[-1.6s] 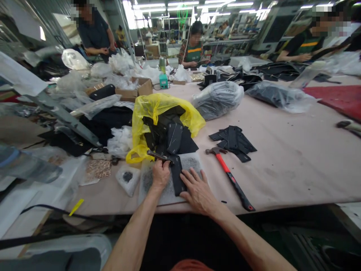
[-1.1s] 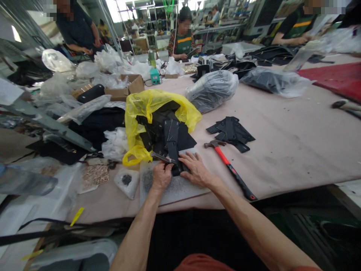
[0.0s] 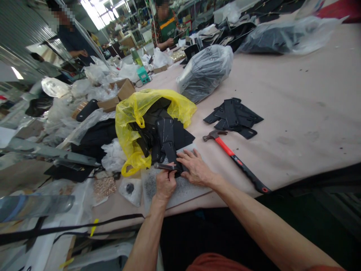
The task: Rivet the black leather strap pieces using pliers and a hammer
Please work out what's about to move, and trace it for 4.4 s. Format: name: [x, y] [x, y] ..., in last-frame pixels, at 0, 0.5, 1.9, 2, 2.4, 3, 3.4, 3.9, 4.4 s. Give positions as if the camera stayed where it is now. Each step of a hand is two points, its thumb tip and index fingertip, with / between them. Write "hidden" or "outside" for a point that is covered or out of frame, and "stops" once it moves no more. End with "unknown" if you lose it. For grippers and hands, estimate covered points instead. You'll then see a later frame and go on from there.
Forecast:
red and black claw hammer: [234, 157] [234, 157] [234, 157] [234, 157] [234, 157] [230, 158] [226, 157] [219, 164] [225, 135]
metal hole punch: [165, 166] [163, 167] [165, 165] [166, 166] [173, 162] stops
right hand: [184, 173]/[176, 161] [184, 173]/[176, 161] [184, 173]/[178, 161] [184, 173]/[177, 161] [185, 173]/[179, 163] [231, 166]/[232, 163] [221, 155]/[223, 160] [206, 169]/[220, 172] [207, 149]/[225, 159]

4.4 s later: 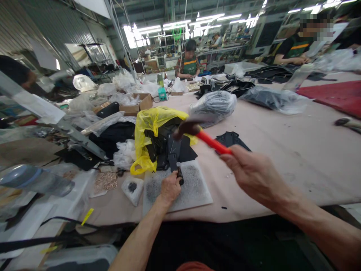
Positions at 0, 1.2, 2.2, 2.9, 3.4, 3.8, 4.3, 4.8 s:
red and black claw hammer: [230, 154] [221, 181] stops
metal hole punch: [179, 171] [173, 169] [171, 171] [169, 170] [169, 170] [170, 170] [169, 170] [160, 170]
left hand: [177, 178]/[180, 176] [175, 175]/[177, 173] [173, 176]/[175, 173] [172, 175]/[175, 174] [172, 175]/[174, 173] [173, 176]/[175, 173] [173, 176]/[175, 174] [167, 174]/[168, 173]
right hand: [221, 158]/[230, 167] [183, 182]/[179, 174] [184, 181]/[181, 182] [183, 185]/[181, 181] [183, 182]/[182, 183] [196, 196]/[192, 191] [232, 200]/[241, 209] [178, 169]/[179, 162]

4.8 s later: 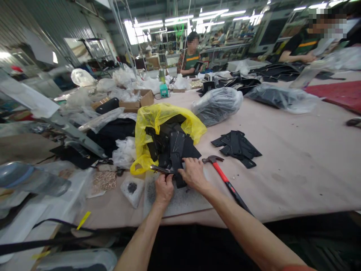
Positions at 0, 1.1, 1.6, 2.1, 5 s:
black leather strap piece: [178, 170] [219, 163] [218, 164] [240, 138] [235, 139]
right hand: [181, 170]/[182, 162] [221, 145]/[224, 147] [226, 142]/[224, 148] [243, 126]/[244, 123] unknown

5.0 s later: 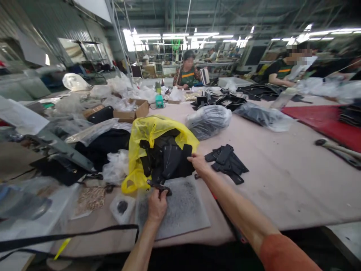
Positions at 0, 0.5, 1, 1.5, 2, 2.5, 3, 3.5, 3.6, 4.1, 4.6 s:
red and black claw hammer: [215, 199] [215, 199] [215, 199] [215, 199] [215, 199] [215, 199] [215, 199] [215, 199] [215, 199] [221, 202] [222, 184]
metal hole punch: [159, 187] [157, 187] [155, 186] [165, 181] [164, 184] [165, 184] [173, 183] [173, 181] [175, 182] stops
black leather strap piece: hidden [181, 177] [179, 208] stops
left hand: [164, 190]/[164, 190] [164, 190]/[163, 188] [163, 190]/[163, 189] [169, 186]/[171, 184] [171, 186]/[172, 185] [172, 186]/[173, 184] [175, 186]/[178, 184] stops

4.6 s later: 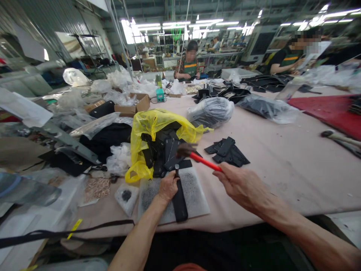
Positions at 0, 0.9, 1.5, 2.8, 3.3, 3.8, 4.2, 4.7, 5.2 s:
red and black claw hammer: [221, 172] [225, 181] [219, 183] stops
metal hole punch: [177, 172] [176, 171] [163, 163] hidden [166, 170] stops
left hand: [175, 177]/[178, 174] [175, 177]/[178, 175] [169, 169]/[170, 169] unknown
right hand: [215, 172]/[222, 178] [224, 179]/[225, 186] [177, 210]/[176, 191] unknown

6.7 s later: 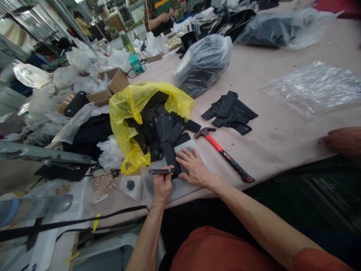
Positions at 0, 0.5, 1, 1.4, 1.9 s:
red and black claw hammer: [222, 151] [222, 151] [221, 156] [216, 133] hidden
metal hole punch: [162, 171] [169, 169] [170, 168] [172, 165] [173, 163]
right hand: [180, 175]/[176, 159] [180, 176]/[176, 161] [213, 152]/[214, 148] [204, 140]/[207, 146] unknown

